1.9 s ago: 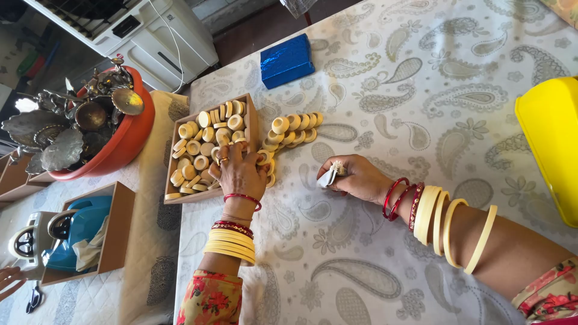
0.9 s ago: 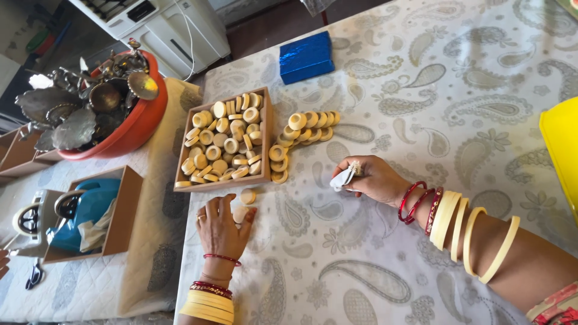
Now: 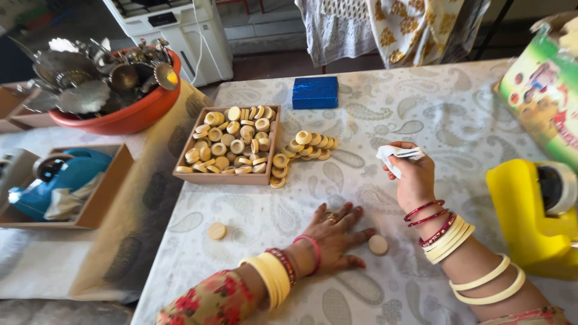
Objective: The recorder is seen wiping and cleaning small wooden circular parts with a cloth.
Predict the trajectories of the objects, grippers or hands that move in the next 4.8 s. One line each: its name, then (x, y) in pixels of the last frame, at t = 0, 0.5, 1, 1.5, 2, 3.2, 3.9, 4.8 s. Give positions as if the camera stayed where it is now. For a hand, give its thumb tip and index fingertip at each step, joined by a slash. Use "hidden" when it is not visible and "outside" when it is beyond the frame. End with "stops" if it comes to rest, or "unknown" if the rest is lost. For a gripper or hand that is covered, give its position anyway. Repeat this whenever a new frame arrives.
small white cloth: (394, 156) (402, 165) (345, 212) (342, 232) (346, 220) hidden (361, 192) (347, 210)
round wooden disc: (377, 245) (367, 231) stops
round wooden disc: hidden hidden hidden (327, 212) (324, 210) hidden (348, 214) (338, 210)
left hand: (366, 266)/(373, 227) (362, 235)/(361, 211) (338, 236)/(338, 201) (327, 228)/(328, 204) (322, 224)/(330, 201) (326, 215)/(335, 186) (345, 209)/(340, 210) (336, 222)/(336, 203)
right hand: (392, 156)/(390, 146) (397, 165)/(397, 155) (345, 212)/(335, 198) (346, 224)/(329, 214) (354, 224)/(334, 209) (341, 214)/(328, 204) (361, 186)/(360, 180) (352, 210)/(335, 200)

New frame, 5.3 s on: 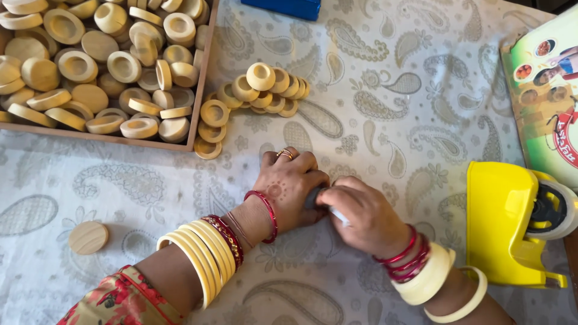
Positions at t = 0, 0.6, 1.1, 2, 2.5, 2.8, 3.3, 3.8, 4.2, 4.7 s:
small white cloth: (339, 215) (345, 207) (355, 207) (372, 175) (371, 168) (378, 163) (334, 174) (363, 186) (359, 185) (354, 191)
round wooden disc: (318, 198) (322, 199) (326, 202) (327, 188) (329, 177) (330, 170) (324, 173) (334, 180) (328, 179) (325, 175)
left hand: (317, 217)/(326, 187) (319, 217)/(324, 187) (318, 218)/(323, 188) (317, 204)/(326, 176) (338, 213)/(351, 204) (334, 184)/(336, 152) (318, 187)/(323, 157) (315, 183)/(322, 163) (329, 197)/(327, 163) (325, 192)/(321, 163)
right hand: (337, 206)/(325, 199) (339, 201)/(333, 195) (342, 211)/(342, 207) (362, 174)/(362, 173) (367, 164)/(368, 157) (368, 164)/(369, 157) (348, 183)/(340, 188) (356, 185)/(350, 178) (344, 184)/(344, 184) (346, 197)/(343, 195)

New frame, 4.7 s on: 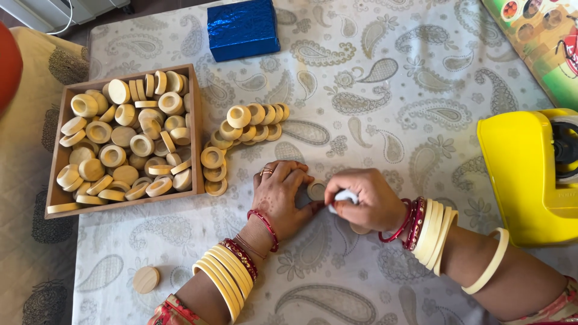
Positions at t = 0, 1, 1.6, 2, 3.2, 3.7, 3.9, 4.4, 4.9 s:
small white cloth: (343, 199) (358, 149) (358, 153) (360, 155) (333, 197) (336, 202) (337, 203) (335, 201) (333, 193)
round wooden disc: (316, 190) (310, 147) (302, 97) (309, 102) (286, 104) stops
round wooden disc: (289, 190) (289, 190) (289, 190) (289, 190) (313, 190) stops
left hand: (319, 206)/(309, 181) (323, 159)/(305, 137) (314, 109)/(297, 91) (319, 112)/(305, 81) (317, 203)/(312, 178) (311, 202)/(314, 178) (314, 203)/(313, 177) (322, 208)/(311, 167) (324, 214)/(311, 171)
right hand: (338, 206)/(333, 205) (350, 157)/(343, 152) (352, 162)/(345, 157) (354, 164)/(347, 157) (346, 196)/(324, 197) (334, 198)/(317, 192) (334, 197)/(315, 193) (334, 199)/(318, 196) (330, 193)/(317, 188)

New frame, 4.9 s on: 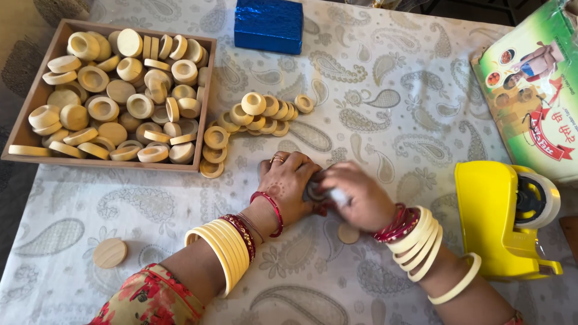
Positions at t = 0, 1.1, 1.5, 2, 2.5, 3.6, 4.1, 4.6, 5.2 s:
small white cloth: (337, 196) (337, 212) (339, 208) (349, 191) (360, 173) (335, 197) (328, 187) (341, 183) (362, 145)
round wooden disc: (315, 190) (323, 183) (325, 181) (324, 186) (323, 191) (316, 185) (318, 185) (314, 181) (311, 142)
left hand: (323, 215)/(318, 171) (317, 206)/(317, 151) (317, 204)/(320, 165) (318, 203)/(323, 166) (323, 184)/(319, 176) (315, 198)/(319, 172) (318, 203)/(321, 176) (321, 197)/(323, 170) (323, 165)/(328, 137)
right hand: (333, 195)/(324, 187) (327, 202)/(307, 187) (335, 194)/(326, 194) (337, 201)/(323, 186) (353, 168)/(350, 158) (338, 201)/(323, 187) (337, 196)/(335, 190) (340, 189)/(332, 188) (361, 152)/(352, 151)

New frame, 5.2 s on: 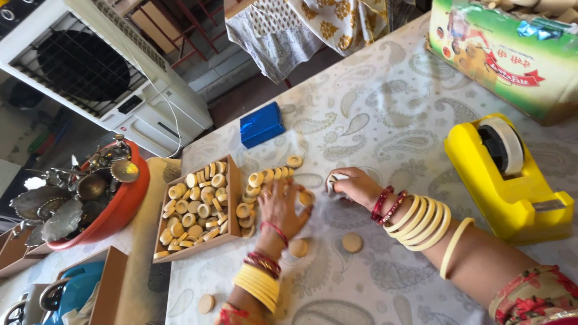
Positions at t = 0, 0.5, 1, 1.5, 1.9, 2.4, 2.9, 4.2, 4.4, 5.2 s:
small white cloth: (333, 182) (333, 184) (332, 185) (332, 186) (324, 198) (309, 211) (323, 216) (300, 224) (308, 234) (321, 229)
round wooden disc: (305, 198) (302, 161) stops
round wooden disc: (298, 247) (298, 247) (298, 247) (311, 228) (316, 218) (306, 226) (307, 225) stops
left hand: (311, 210)/(303, 190) (311, 169)/(301, 154) (318, 219)/(305, 206) (313, 237)/(311, 219) (315, 226)/(304, 206) (311, 231)/(309, 224) (317, 238)/(306, 214) (316, 240)/(309, 217) stops
right hand: (336, 187)/(328, 190) (333, 190)/(326, 193) (334, 190)/(326, 192) (332, 189)/(325, 191) (322, 201)/(312, 195) (314, 216)/(306, 214) (324, 222)/(312, 217) (305, 229)/(298, 230) (315, 233)/(309, 231) (330, 226)/(314, 225)

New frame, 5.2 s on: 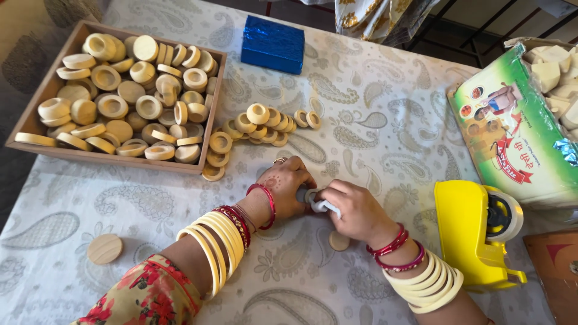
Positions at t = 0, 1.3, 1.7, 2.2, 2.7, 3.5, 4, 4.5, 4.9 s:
small white cloth: (324, 206) (349, 186) (315, 211) (350, 186) (318, 201) (347, 177) (327, 204) (327, 211) (328, 212)
round wooden disc: (310, 195) hidden (310, 174) (312, 188) (313, 188) (316, 185) (320, 175) (324, 173) (325, 177)
left hand: (310, 210)/(310, 187) (316, 186)/(307, 181) (300, 210)/(315, 162) (309, 203)/(314, 177) (306, 204)/(310, 179) (313, 194)/(309, 185) (312, 181)/(313, 177) (319, 186)/(318, 179) (319, 189)/(316, 180)
right hand: (335, 207)/(320, 197) (345, 189)/(343, 178) (323, 209)/(298, 196) (347, 188)/(340, 177) (332, 204)/(321, 199) (347, 175)/(344, 165) (324, 181)/(318, 167) (328, 180)/(320, 165) (328, 184)/(320, 167)

